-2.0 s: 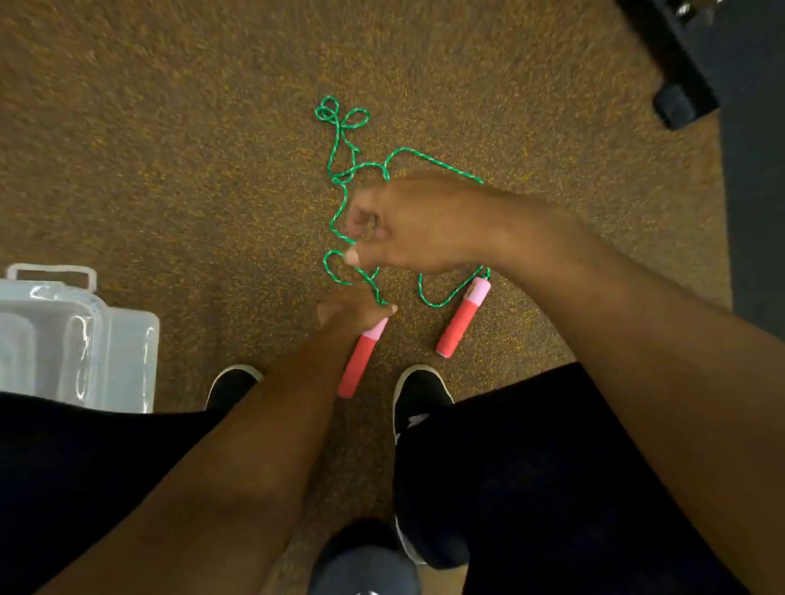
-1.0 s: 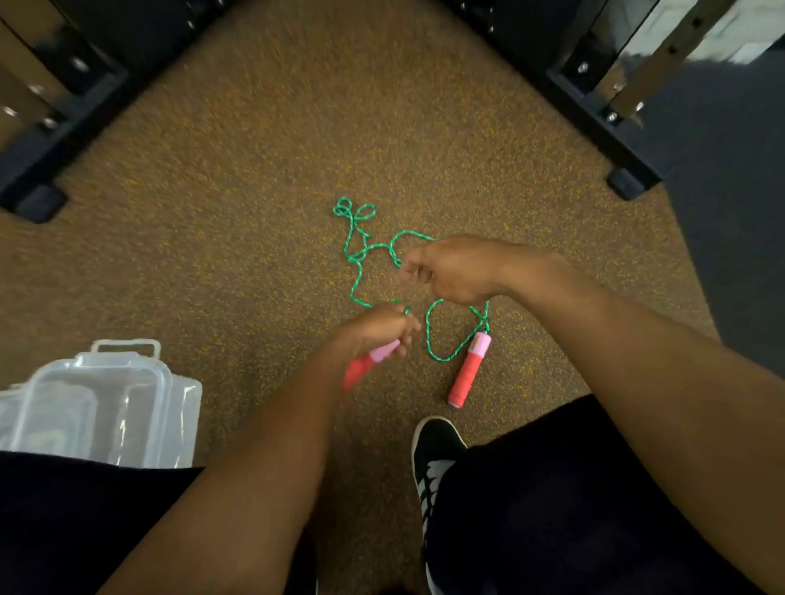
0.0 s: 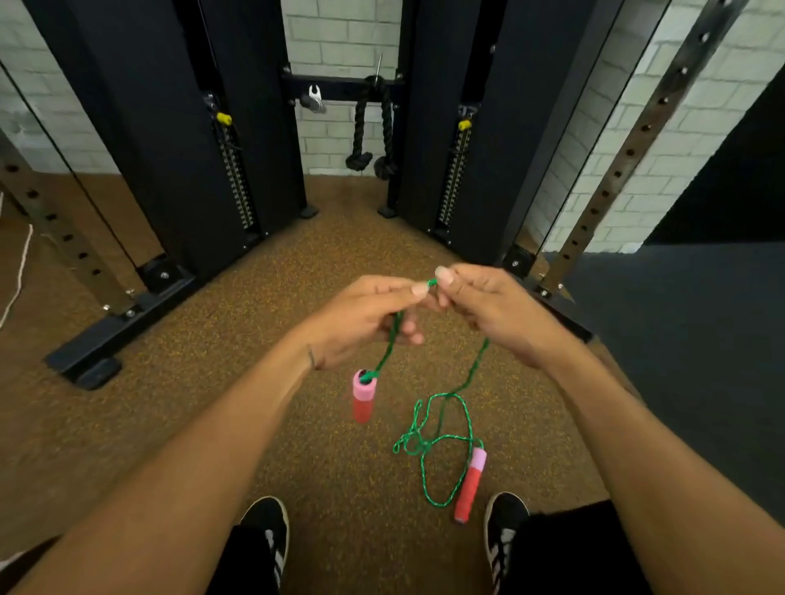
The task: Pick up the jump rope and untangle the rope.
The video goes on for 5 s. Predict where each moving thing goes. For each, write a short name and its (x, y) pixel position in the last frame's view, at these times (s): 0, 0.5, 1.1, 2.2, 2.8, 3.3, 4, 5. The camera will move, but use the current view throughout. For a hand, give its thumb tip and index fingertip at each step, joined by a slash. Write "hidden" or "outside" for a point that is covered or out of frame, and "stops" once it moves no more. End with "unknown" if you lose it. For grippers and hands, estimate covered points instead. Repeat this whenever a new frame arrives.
green jump rope with red and pink handles: (423, 405) (470, 364) (469, 377) (493, 385) (461, 367) (445, 371) (440, 384) (411, 327)
left hand: (426, 299)/(439, 312) (450, 388)/(442, 413) (448, 420)/(438, 435) (469, 429)/(454, 443) (504, 321)/(500, 349) (501, 314)/(491, 336) (420, 415)/(401, 423) (418, 314)/(408, 361)
right hand: (434, 273)/(441, 309) (505, 238)/(495, 241) (503, 218)/(485, 227) (526, 229)/(513, 214) (487, 230)/(488, 217) (483, 229)/(490, 221) (538, 185)/(554, 174) (585, 216)/(587, 208)

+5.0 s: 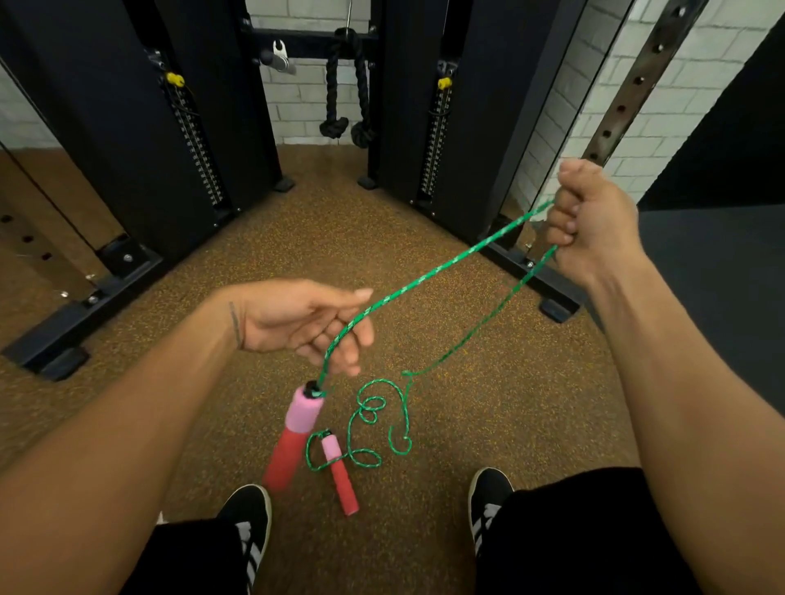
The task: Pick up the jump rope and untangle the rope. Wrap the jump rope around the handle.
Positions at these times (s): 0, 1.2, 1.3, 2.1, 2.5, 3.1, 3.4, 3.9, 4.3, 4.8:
green jump rope with red and pink handles: (374, 309) (381, 327) (388, 325) (377, 295) (364, 298) (385, 321) (375, 325) (385, 309) (367, 308) (381, 325)
left hand: (376, 295)/(367, 348) (394, 240)/(440, 270) (407, 278)/(445, 255) (383, 263)/(395, 193) (391, 248)/(399, 218) (432, 277)/(455, 260) (429, 267)/(458, 266) (404, 243)/(423, 210) (394, 254)/(397, 216) (427, 282)/(450, 271)
right hand: (565, 178)/(567, 169) (444, 217)/(440, 247) (440, 226)/(436, 255) (399, 281)/(403, 298) (384, 291)/(402, 305) (442, 222)/(443, 242) (439, 217)/(436, 245) (404, 265)/(400, 287) (395, 293)/(408, 304) (432, 233)/(434, 242)

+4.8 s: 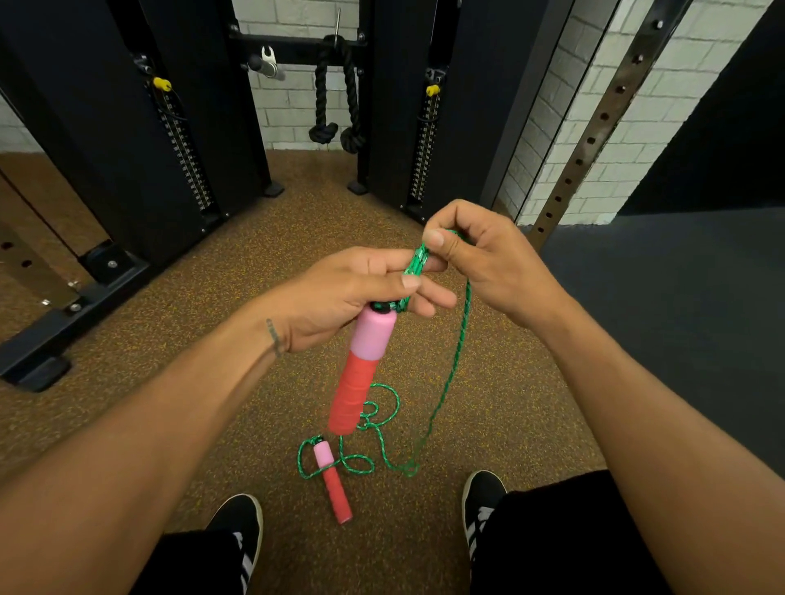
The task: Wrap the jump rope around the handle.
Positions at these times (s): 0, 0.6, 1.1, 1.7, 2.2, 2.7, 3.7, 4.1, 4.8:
green jump rope with red and pink handles: (374, 329) (362, 333) (379, 318) (374, 331) (374, 333) (377, 321) (374, 328) (363, 312) (367, 326)
left hand: (420, 286)/(442, 275) (414, 266)/(442, 282) (400, 263)/(423, 218) (398, 295)/(440, 276) (421, 284)/(449, 268) (411, 259)/(433, 234) (423, 264)/(454, 254) (393, 232)/(417, 221) (400, 314)/(433, 266)
right hand: (424, 237)/(427, 246) (424, 237)/(421, 262) (400, 282)/(399, 298) (412, 252)/(418, 257) (429, 231)/(422, 248) (419, 271)/(408, 280) (429, 247)/(418, 263) (396, 288)/(391, 306) (419, 268)/(420, 280)

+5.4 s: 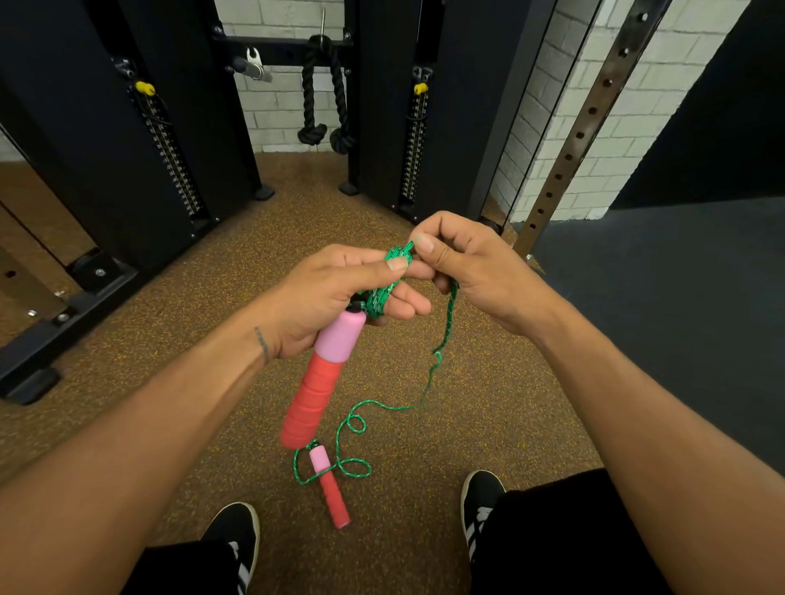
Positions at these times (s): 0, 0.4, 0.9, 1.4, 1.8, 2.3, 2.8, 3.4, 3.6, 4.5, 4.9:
green jump rope with red and pink handles: (343, 334) (346, 331) (349, 306) (345, 318) (343, 334) (338, 329) (347, 301) (350, 328) (343, 331) (351, 323) (346, 309)
left hand: (403, 268)/(427, 275) (399, 260)/(430, 265) (369, 262)/(381, 197) (385, 300)/(405, 254) (407, 299)/(416, 305) (394, 272)/(422, 274) (372, 256)/(385, 191) (409, 286)/(411, 281) (406, 283)/(416, 283) (393, 251)/(431, 238) (378, 265)/(401, 207)
right hand: (412, 240)/(410, 254) (412, 242)/(400, 254) (389, 289)/(366, 293) (384, 289)/(380, 299) (407, 256)/(419, 256) (413, 237)/(410, 254) (382, 296)/(381, 304) (400, 269)/(400, 272) (402, 262)/(407, 258) (405, 251)/(391, 269) (372, 298)/(382, 320)

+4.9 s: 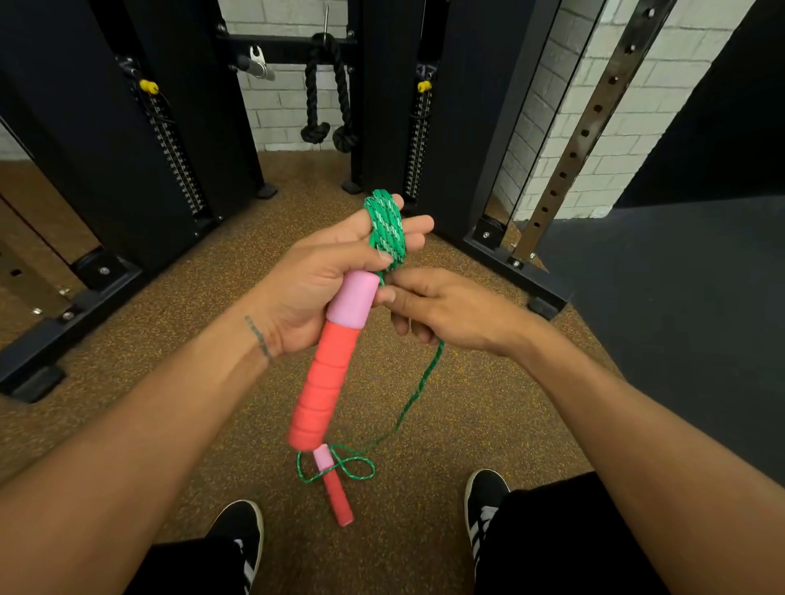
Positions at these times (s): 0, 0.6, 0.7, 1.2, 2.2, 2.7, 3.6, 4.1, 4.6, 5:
green jump rope with red and pink handles: (352, 307) (372, 339) (365, 336) (361, 334) (354, 307) (344, 312) (349, 323) (354, 314) (347, 305) (338, 298)
left hand: (384, 263)/(408, 204) (418, 300)/(443, 272) (422, 285)/(444, 263) (419, 273)/(440, 262) (375, 212)/(398, 210) (378, 285)/(410, 233) (408, 267)/(436, 255) (400, 247)/(428, 228) (374, 220)/(393, 212) (360, 216)/(378, 209)
right hand: (378, 296)/(389, 318) (425, 236)/(427, 241) (430, 229)/(428, 239) (429, 226)/(416, 241) (378, 302)/(381, 321) (391, 285)/(393, 304) (430, 221)/(422, 235) (407, 247)/(391, 254) (380, 291)/(373, 317) (369, 297)/(394, 319)

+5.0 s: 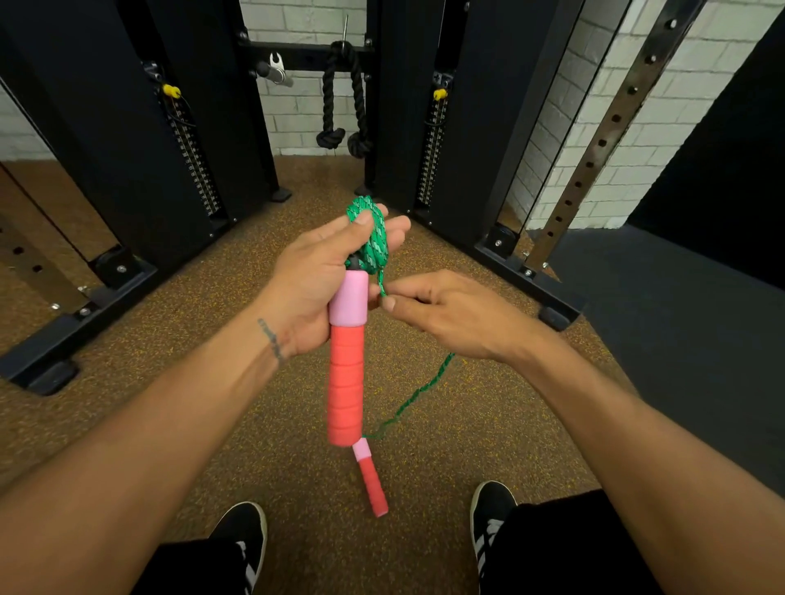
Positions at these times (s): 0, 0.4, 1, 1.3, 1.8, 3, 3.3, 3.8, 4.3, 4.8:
green jump rope with red and pink handles: (351, 303) (358, 321) (362, 332) (366, 336) (370, 339) (357, 334) (368, 333) (370, 336) (373, 337) (368, 313)
left hand: (376, 221)/(394, 215) (396, 301)/(430, 254) (425, 291)/(435, 286) (425, 284)/(444, 290) (434, 283)/(457, 280) (411, 253)/(401, 294) (419, 273)/(438, 286) (426, 293)/(453, 283) (427, 277)/(454, 278) (404, 235)/(435, 230)
right hand: (382, 303)/(407, 325) (402, 312)/(407, 322) (432, 247)/(431, 256) (432, 243)/(430, 254) (433, 252)/(421, 267) (408, 297)/(411, 311) (430, 252)/(428, 263) (437, 238)/(432, 248) (432, 242)/(422, 263) (409, 289)/(395, 294)

